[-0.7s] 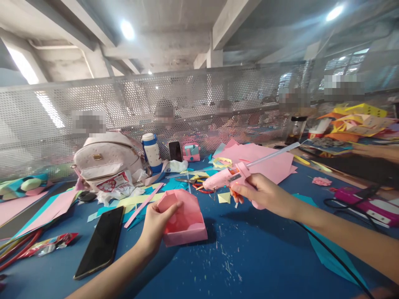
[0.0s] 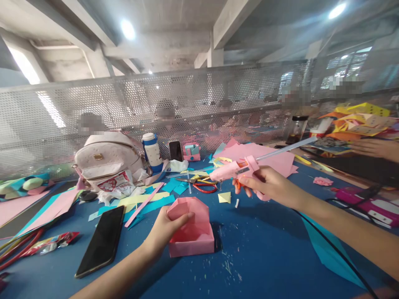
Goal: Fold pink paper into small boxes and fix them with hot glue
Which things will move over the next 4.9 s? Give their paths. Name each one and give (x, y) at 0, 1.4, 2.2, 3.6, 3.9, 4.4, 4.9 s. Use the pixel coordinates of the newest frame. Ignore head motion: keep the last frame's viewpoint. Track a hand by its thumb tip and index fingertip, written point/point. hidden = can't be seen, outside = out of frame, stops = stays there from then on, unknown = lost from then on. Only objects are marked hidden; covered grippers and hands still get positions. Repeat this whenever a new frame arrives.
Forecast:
pink folded paper box: (191, 228) (177, 243) (184, 233) (192, 240) (192, 240) (191, 242) (191, 243)
pink hot glue gun: (239, 170) (255, 175) (255, 182) stops
small yellow folded paper: (224, 198) (224, 198) (224, 198) hidden hidden hidden (219, 229)
left hand: (194, 211)/(188, 218) (179, 210)/(183, 206) (180, 217)/(198, 229) (197, 252)/(204, 247) stops
right hand: (237, 179)/(237, 188) (250, 183)/(252, 189) (251, 203)/(244, 204) (209, 227)/(209, 230) (209, 228)/(210, 233) (208, 222)/(207, 226) (206, 219)/(206, 224)

